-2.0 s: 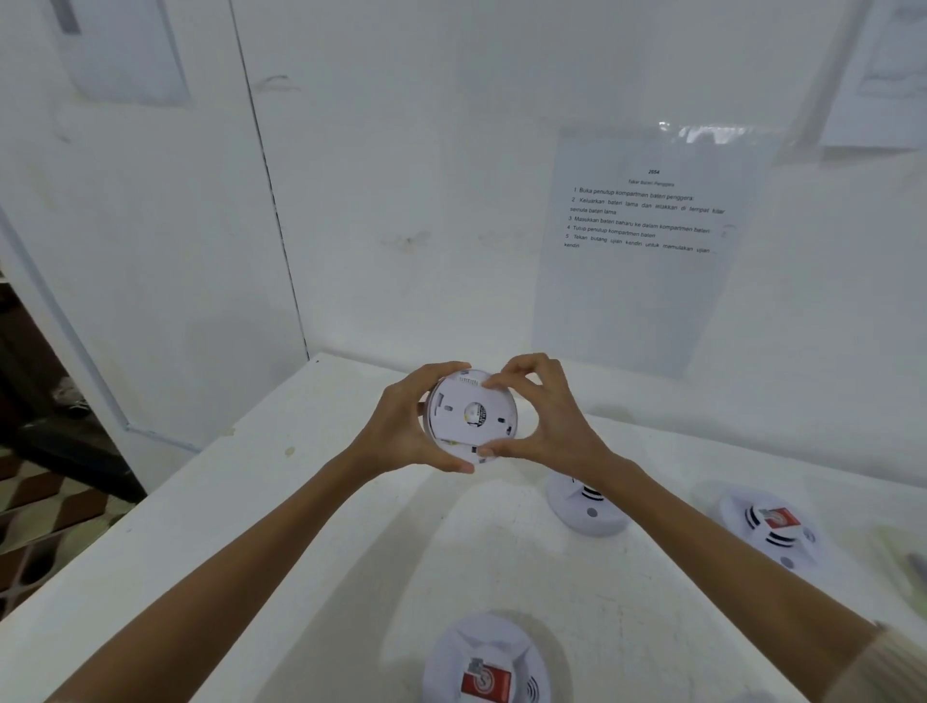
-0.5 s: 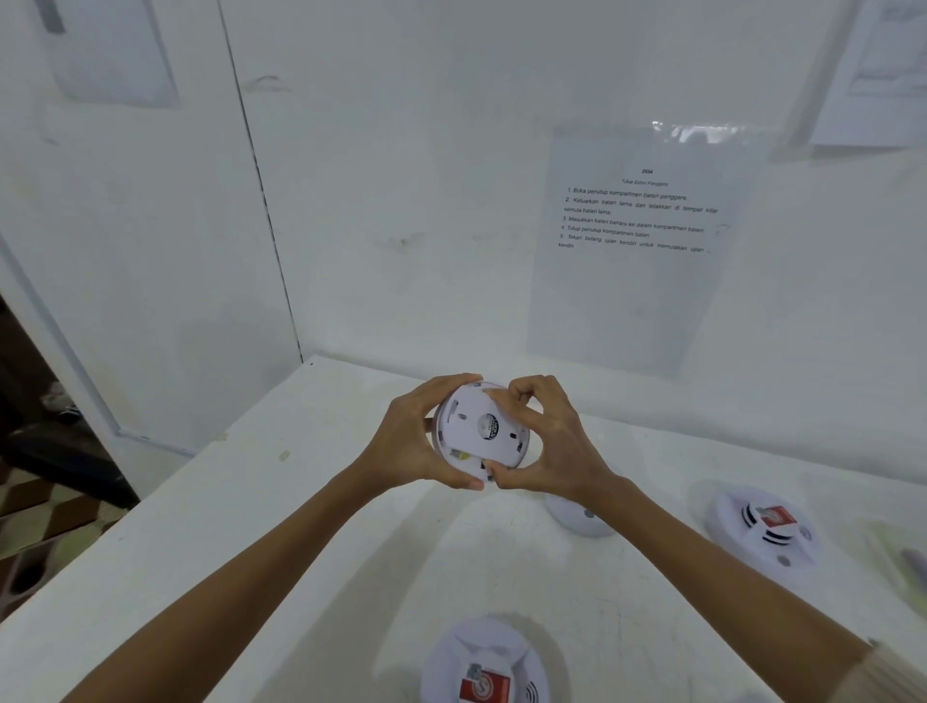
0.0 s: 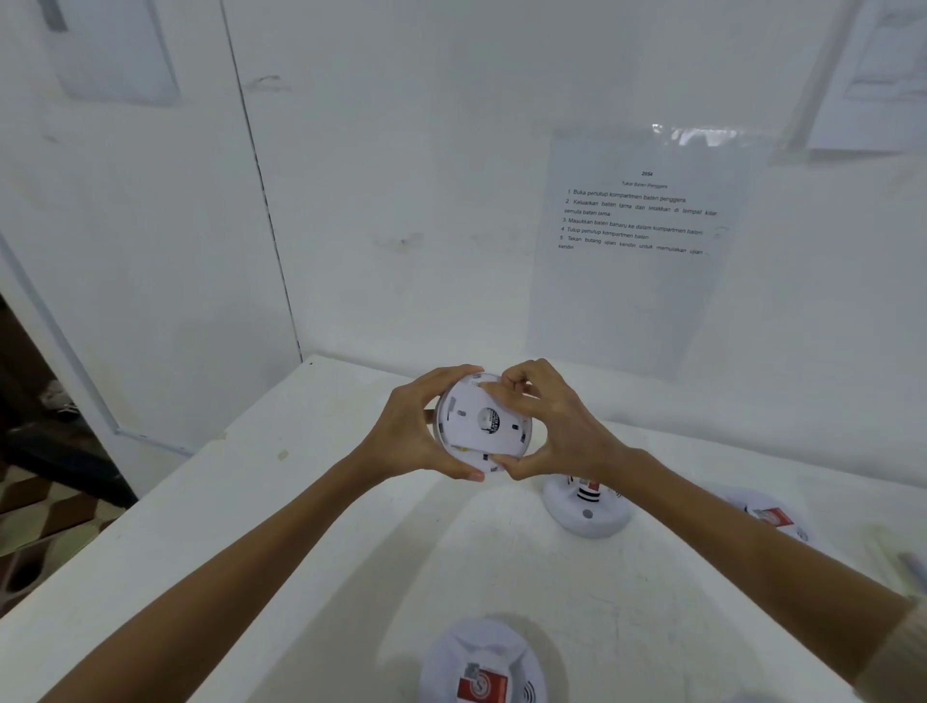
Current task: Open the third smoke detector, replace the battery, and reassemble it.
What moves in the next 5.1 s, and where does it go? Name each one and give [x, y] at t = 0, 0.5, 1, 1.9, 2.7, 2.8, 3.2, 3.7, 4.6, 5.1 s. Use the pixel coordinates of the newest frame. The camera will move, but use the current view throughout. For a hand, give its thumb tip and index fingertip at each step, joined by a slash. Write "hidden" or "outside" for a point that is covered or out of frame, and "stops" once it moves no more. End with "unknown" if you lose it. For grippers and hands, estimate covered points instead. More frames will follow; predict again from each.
white round smoke detector: [482, 422] [494, 427] [487, 399] [473, 403] [475, 428] [476, 426] [477, 426] [478, 423] [441, 414] [420, 419]
white detector cover plate: [487, 420] [498, 426] [490, 397] [473, 402] [477, 426] [478, 424] [478, 423] [484, 420] [516, 378] [470, 471]
black and silver battery: hidden hidden hidden hidden hidden hidden hidden hidden [456, 414] [435, 419]
green battery: hidden hidden hidden hidden hidden hidden hidden hidden [469, 414] [448, 418]
left hand: [487, 471]/[483, 370] [500, 478]/[493, 376] [493, 456]/[479, 353] [483, 451]/[463, 348] [481, 480]/[475, 376] [484, 479]/[476, 374] [482, 478]/[476, 377] [484, 472]/[482, 372] [449, 463]/[441, 364] [427, 471]/[422, 367]
right hand: [489, 452]/[483, 384] [500, 458]/[488, 387] [504, 432]/[510, 359] [490, 438]/[497, 371] [492, 454]/[482, 386] [496, 454]/[484, 387] [495, 454]/[490, 392] [500, 452]/[486, 385] [510, 413]/[524, 367] [473, 486]/[486, 445]

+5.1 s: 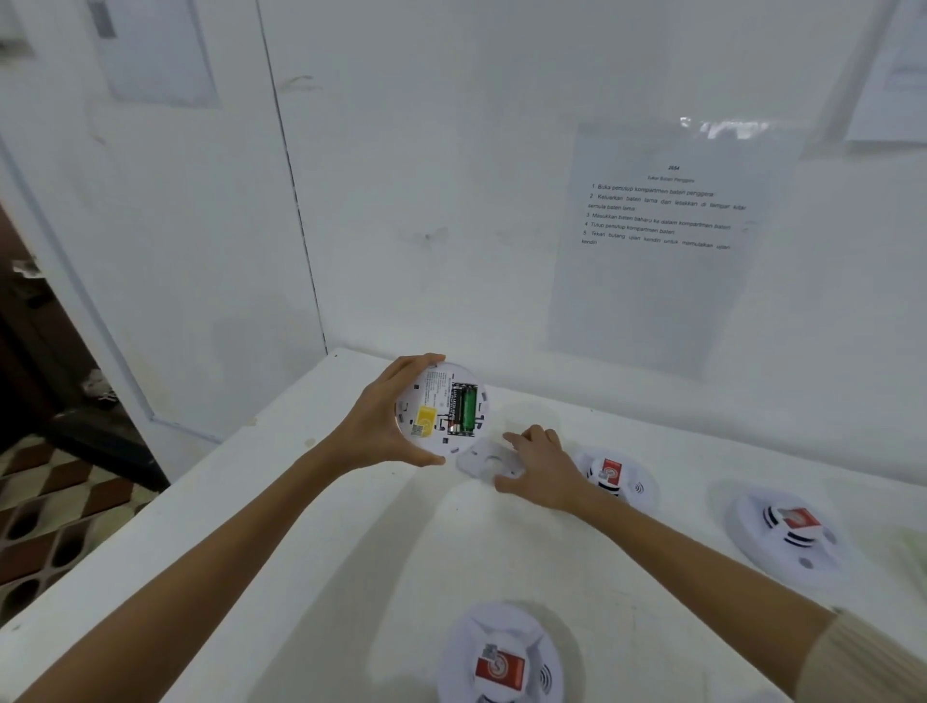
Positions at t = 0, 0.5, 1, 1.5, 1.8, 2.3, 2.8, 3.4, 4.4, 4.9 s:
white round smoke detector: [442, 409] [583, 408] outside outside outside outside outside outside outside outside
black and silver battery: [456, 409] [594, 403] outside outside outside outside outside outside stops
green battery: [469, 409] [610, 407] outside outside outside outside outside outside outside outside
left hand: [448, 459]/[444, 358] [593, 471]/[584, 344] outside outside outside outside outside outside outside outside
right hand: [492, 477]/[505, 438] [625, 429]/[614, 376] outside outside outside outside outside outside outside outside

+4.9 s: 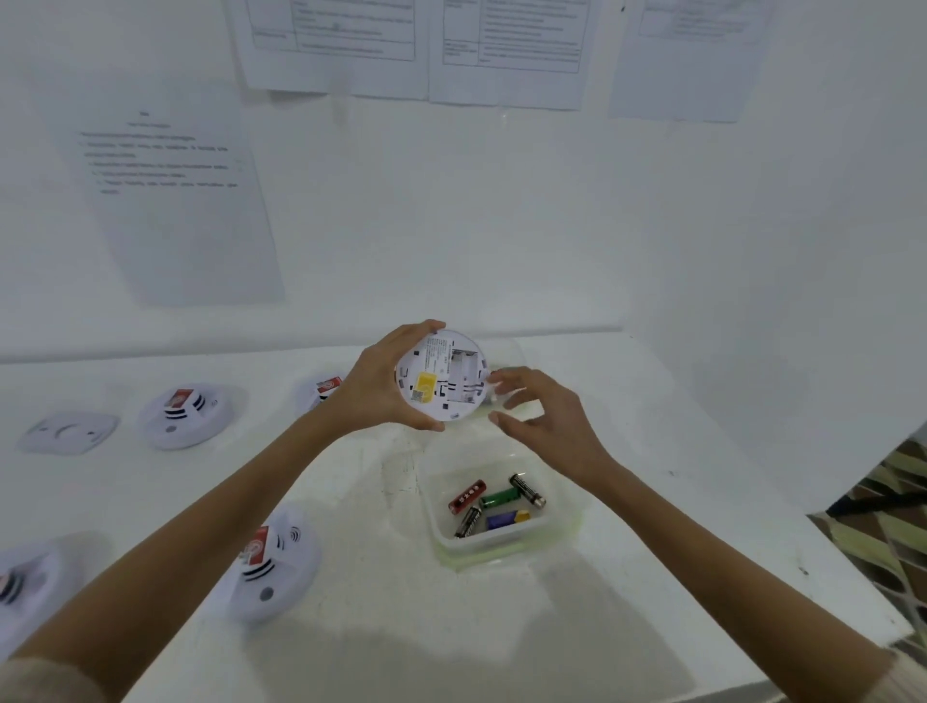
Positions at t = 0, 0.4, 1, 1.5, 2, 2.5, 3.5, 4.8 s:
white round smoke detector: [443, 375] [429, 321] [425, 328] [409, 316] [422, 313] [413, 305] [415, 332] [420, 322]
blue battery with red end: hidden hidden hidden [447, 365] [431, 307] [424, 306] [424, 333] [429, 322]
red battery: hidden hidden hidden hidden hidden hidden [469, 378] [446, 323]
left hand: [448, 425]/[445, 325] [433, 369]/[431, 285] [421, 370]/[425, 297] [410, 361]/[410, 283] [421, 354]/[422, 280] [419, 345]/[413, 271] [417, 373]/[419, 297] [424, 361]/[421, 288]
right hand: [491, 413]/[488, 379] [480, 340]/[479, 308] [434, 372]/[438, 351] [442, 362]/[438, 347] [435, 299]/[436, 288] [417, 318]/[427, 290] [477, 380]/[458, 388] [448, 316]/[450, 296]

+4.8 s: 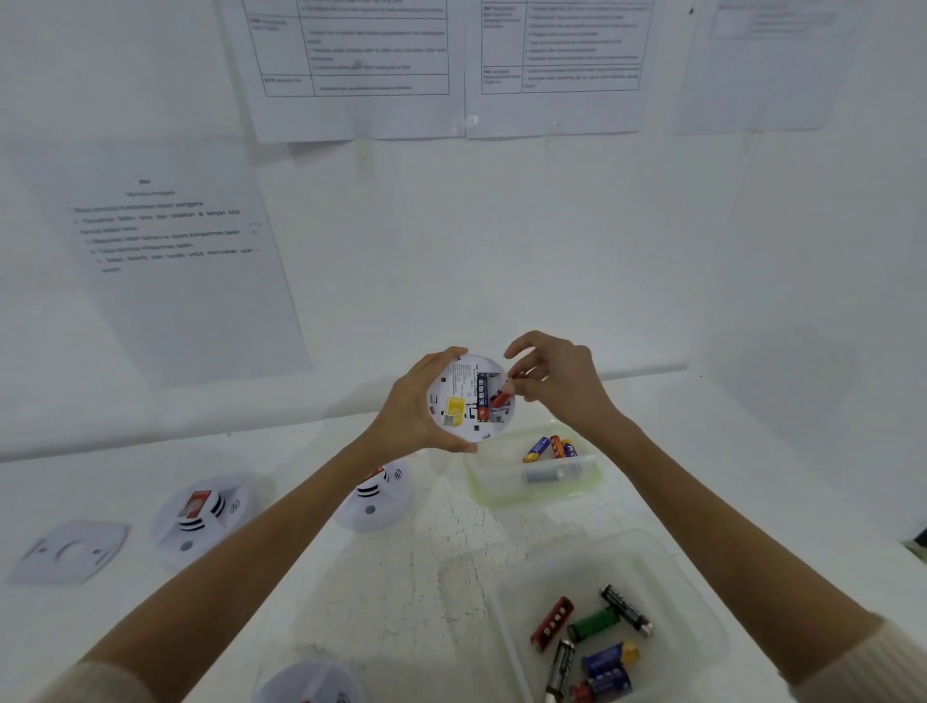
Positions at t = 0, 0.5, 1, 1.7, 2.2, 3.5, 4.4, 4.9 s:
white round smoke detector: [472, 397] [480, 394] [489, 404] [469, 403] [217, 479] outside outside outside
white detector cover plate: [70, 552] [70, 552] [70, 552] [70, 552] [70, 552] [61, 550] outside outside
blue battery with red end: [482, 397] [493, 394] [503, 405] [484, 404] [229, 479] outside hidden hidden
red battery: [503, 396] [505, 395] [514, 408] [499, 404] [246, 477] outside hidden hidden
left hand: [482, 448]/[468, 354] [487, 449]/[478, 351] [500, 458]/[492, 357] [482, 470]/[461, 343] [221, 555]/[196, 418] outside outside outside
right hand: [504, 386]/[506, 363] [503, 366]/[503, 373] [511, 386]/[515, 383] [494, 455]/[498, 356] [272, 528]/[253, 419] [43, 589]/[92, 516] outside outside

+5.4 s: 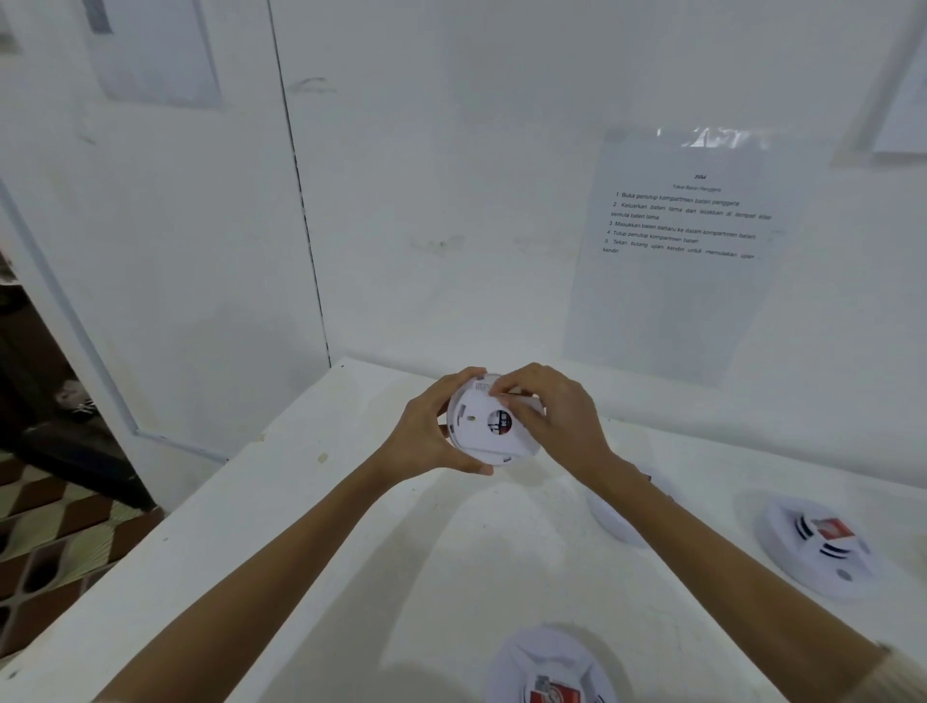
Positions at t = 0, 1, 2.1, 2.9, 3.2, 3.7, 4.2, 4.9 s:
white round smoke detector: [492, 419] [496, 418] [508, 400] [520, 386] [522, 413] [509, 456] [525, 407] [530, 416]
white detector cover plate: [498, 422] [498, 416] [510, 399] hidden hidden hidden hidden hidden
left hand: [487, 472]/[482, 379] [498, 468]/[493, 372] [517, 448]/[497, 352] [492, 374]/[502, 403] [497, 403]/[509, 422] [520, 403]/[509, 383] [518, 406]/[511, 363] [522, 429]/[521, 370]
right hand: [507, 391]/[493, 392] [501, 437]/[483, 403] [494, 424]/[513, 365] [558, 376]/[545, 382] [556, 394]/[547, 385] [539, 429]/[526, 408] [529, 429]/[549, 372] [518, 444]/[546, 373]

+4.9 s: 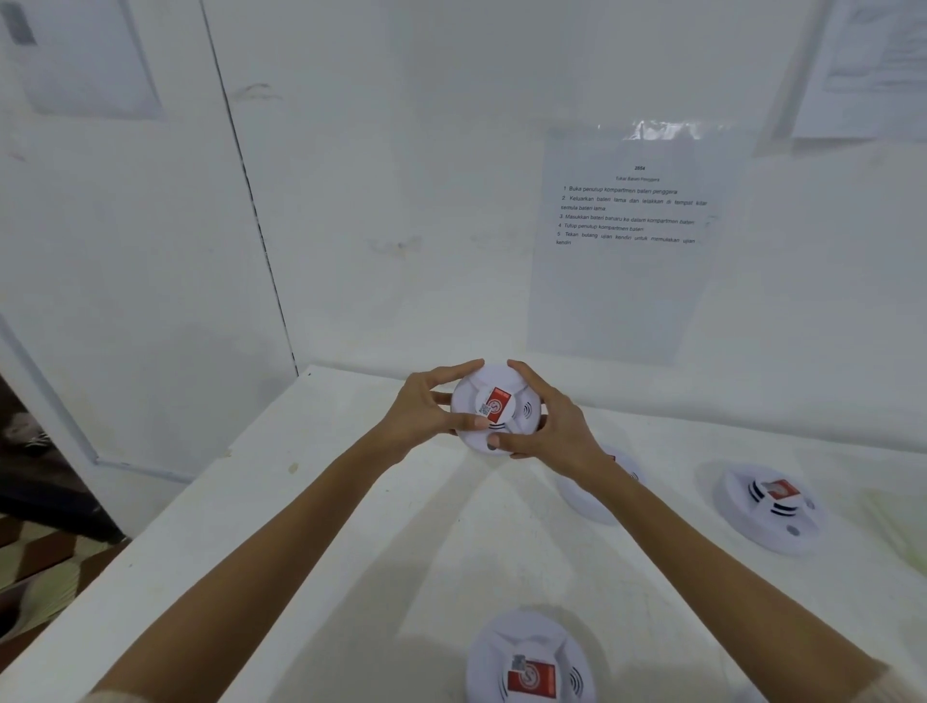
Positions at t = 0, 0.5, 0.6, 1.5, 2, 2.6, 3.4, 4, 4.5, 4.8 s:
left hand: [488, 421]/[484, 363] [486, 418]/[480, 354] [484, 417]/[479, 356] [493, 422]/[491, 349] [480, 440]/[484, 353] [478, 439]/[479, 352] [477, 440]/[477, 350] stops

